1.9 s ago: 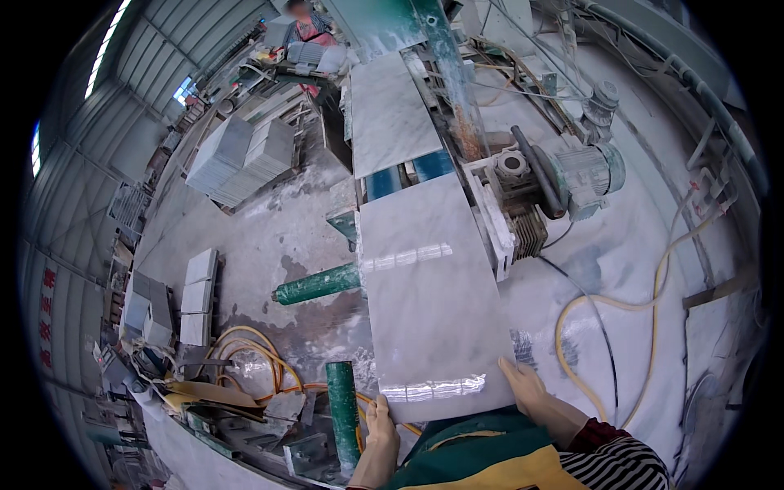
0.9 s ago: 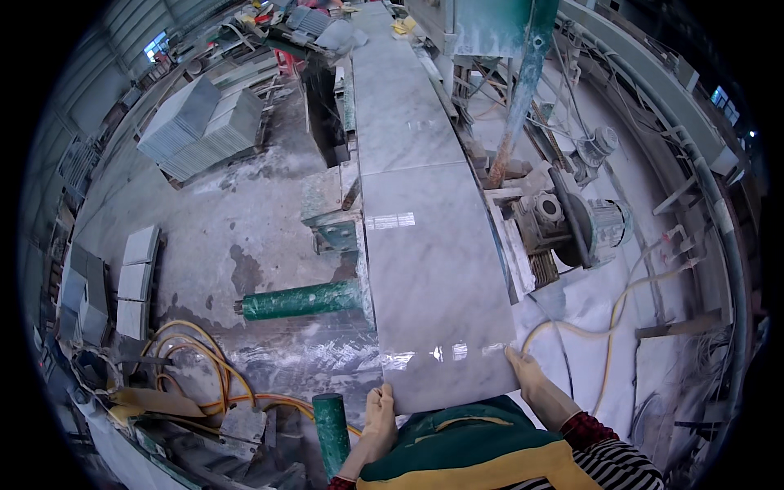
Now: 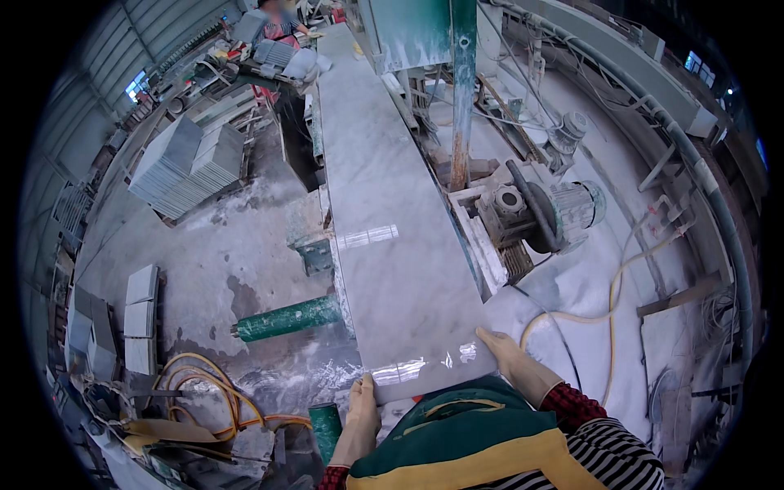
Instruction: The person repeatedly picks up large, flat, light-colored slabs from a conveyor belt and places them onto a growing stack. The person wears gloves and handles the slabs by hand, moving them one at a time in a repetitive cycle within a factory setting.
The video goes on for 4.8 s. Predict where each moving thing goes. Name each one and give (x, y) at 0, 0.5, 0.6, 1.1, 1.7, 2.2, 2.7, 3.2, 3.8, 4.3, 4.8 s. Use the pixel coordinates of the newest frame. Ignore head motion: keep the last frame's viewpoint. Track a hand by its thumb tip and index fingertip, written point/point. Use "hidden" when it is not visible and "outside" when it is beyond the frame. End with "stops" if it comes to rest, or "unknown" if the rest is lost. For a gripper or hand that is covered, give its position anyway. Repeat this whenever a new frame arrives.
polished light-grey marble slab: (407, 294) (411, 295) (414, 293) (413, 290) (407, 283) (407, 278) (408, 264) (405, 256) (397, 267) stops
left hand: (366, 374)/(374, 383) (365, 367)/(372, 370) (366, 365)/(372, 368) (364, 363)/(370, 364) (367, 361)/(373, 359) (371, 365)/(381, 364) (373, 363)/(386, 367) (382, 360)/(393, 366) (372, 374)/(380, 370) (336, 421)/(343, 417) (379, 462)/(385, 456)
right hand: (479, 327)/(476, 339) (477, 325)/(470, 330) (483, 331)/(477, 330) (484, 340)/(479, 353) (483, 335)/(476, 351) (464, 352)/(455, 362) (458, 340)/(448, 359) (463, 335)/(453, 350) (454, 342)/(448, 354) (388, 363)/(380, 356) (370, 343)/(354, 337)

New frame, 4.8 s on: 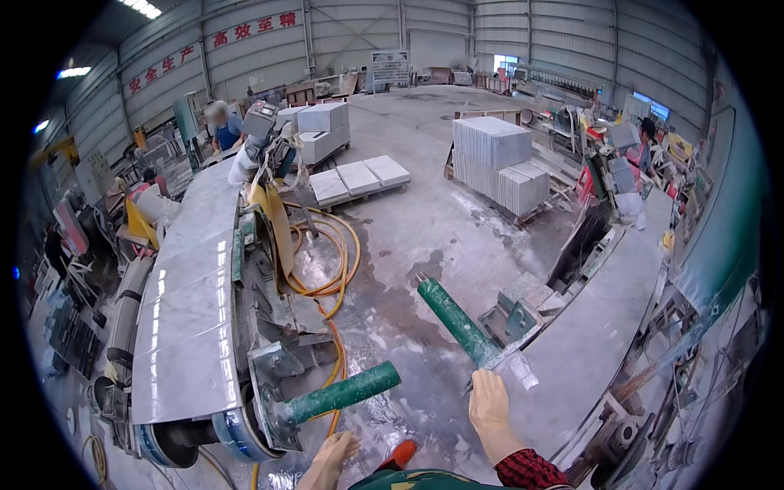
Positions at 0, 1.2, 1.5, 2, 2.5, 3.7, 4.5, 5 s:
left hand: (350, 432)/(354, 435) (228, 486)/(236, 485) (217, 483)/(228, 484) (186, 464)/(174, 456) (186, 439)/(171, 410) stops
right hand: (476, 391)/(477, 376) (474, 480)/(483, 468) (364, 454)/(366, 436) (227, 425)/(221, 406) (223, 427)/(218, 407) (227, 433)/(223, 410) (228, 436)/(223, 412) (223, 439)/(218, 414)

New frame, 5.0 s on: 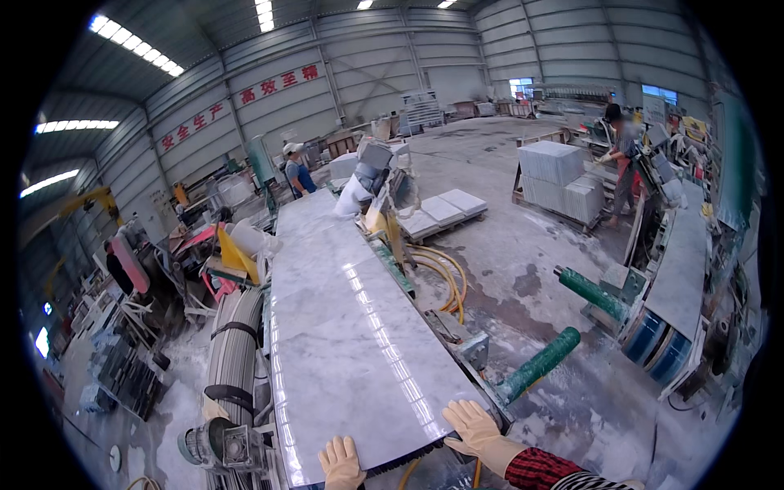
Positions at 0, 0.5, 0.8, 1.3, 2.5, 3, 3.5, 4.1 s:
left hand: (362, 464)/(346, 438) (367, 468)/(353, 439) (366, 467)/(355, 440) (367, 469)/(355, 442) (371, 472)/(358, 446) (372, 473)/(359, 450) (371, 479)/(356, 453) (369, 486)/(353, 455)
right hand: (449, 441)/(447, 413) (455, 442)/(453, 414) (458, 443)/(455, 414) (458, 445)/(456, 418) (468, 447)/(465, 418) (466, 448)/(464, 420) (464, 450)/(459, 424) (467, 454)/(464, 433)

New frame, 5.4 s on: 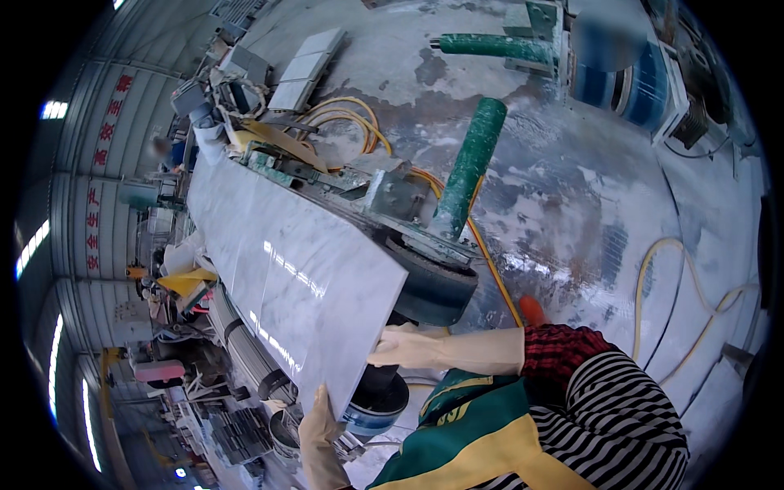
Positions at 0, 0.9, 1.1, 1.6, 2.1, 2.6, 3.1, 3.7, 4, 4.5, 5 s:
polished light-grey marble slab: (347, 321) (354, 340) (351, 366) (364, 339) (348, 332) (350, 370) (388, 345) (395, 330) (395, 324) (404, 316) (409, 317)
left hand: (345, 422)/(318, 386) (365, 419)/(335, 391) (366, 435)/(335, 417) (363, 456)/(357, 453) (376, 443)/(373, 436) (355, 439)/(346, 431) (360, 402)/(341, 392) (357, 363)/(326, 356) (347, 360)/(326, 353) (347, 351)/(341, 354) (354, 351)/(346, 352)
right hand: (366, 358)/(358, 348) (365, 406)/(366, 406) (379, 382)/(386, 383) (373, 344)/(385, 345) (344, 339)/(357, 340) (379, 348)/(394, 355) (430, 364)/(443, 364) (439, 388)/(436, 384) (449, 389)/(431, 374) (441, 359)/(454, 365) (449, 359)/(457, 356)

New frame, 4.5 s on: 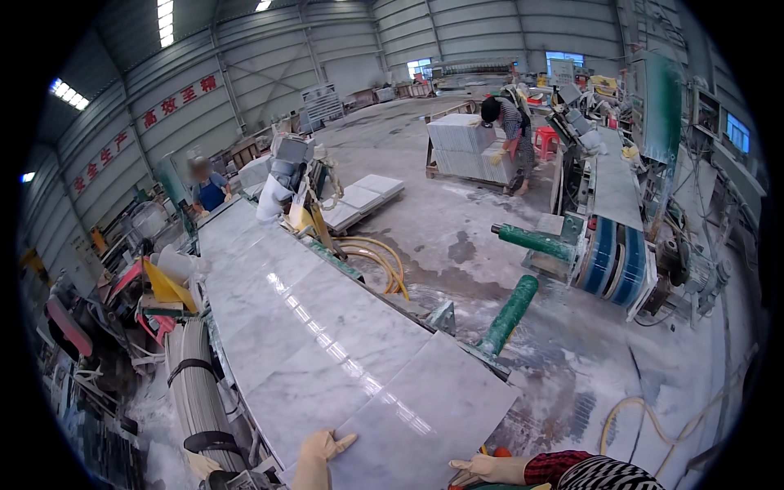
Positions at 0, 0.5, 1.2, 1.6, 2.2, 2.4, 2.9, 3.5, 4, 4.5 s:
polished light-grey marble slab: (419, 423) (419, 427) (440, 397) (516, 305) (596, 297) (595, 308) (598, 301) (600, 301) (609, 277) (612, 265)
left hand: (354, 438)/(336, 441) (358, 440)/(337, 442) (357, 432)/(331, 444) (451, 323)/(430, 341) (557, 294)/(550, 313) (557, 297)/(545, 314) (558, 297)/(553, 314) (546, 337)/(545, 349) (562, 304)/(563, 314) (570, 287)/(572, 298)
right hand: (449, 464)/(452, 476) (453, 467)/(453, 471) (481, 452)/(467, 441) (557, 322)/(545, 332) (626, 310)/(624, 293) (625, 310)/(622, 298) (624, 364)/(610, 375) (627, 363)/(614, 376) (633, 330)/(625, 348) (636, 318)/(629, 334)

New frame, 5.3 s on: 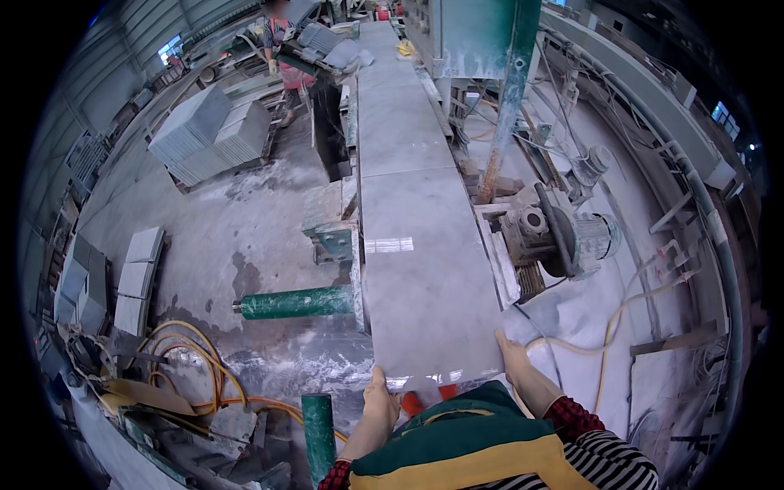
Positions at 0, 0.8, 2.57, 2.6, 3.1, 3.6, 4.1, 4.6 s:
polished light-grey marble slab: (428, 274) (427, 266) (427, 257) (426, 256) (423, 254) (422, 252) (415, 246) (415, 240)
left hand: (379, 366)/(390, 366) (378, 357)/(388, 359) outside outside outside outside stops
right hand: (498, 330)/(491, 345) (493, 331)/(495, 331) (433, 338)/(412, 312) (433, 336)/(412, 311) (434, 331)/(413, 302) (428, 337)/(407, 304) (426, 330)/(406, 297) (426, 325)/(404, 291)

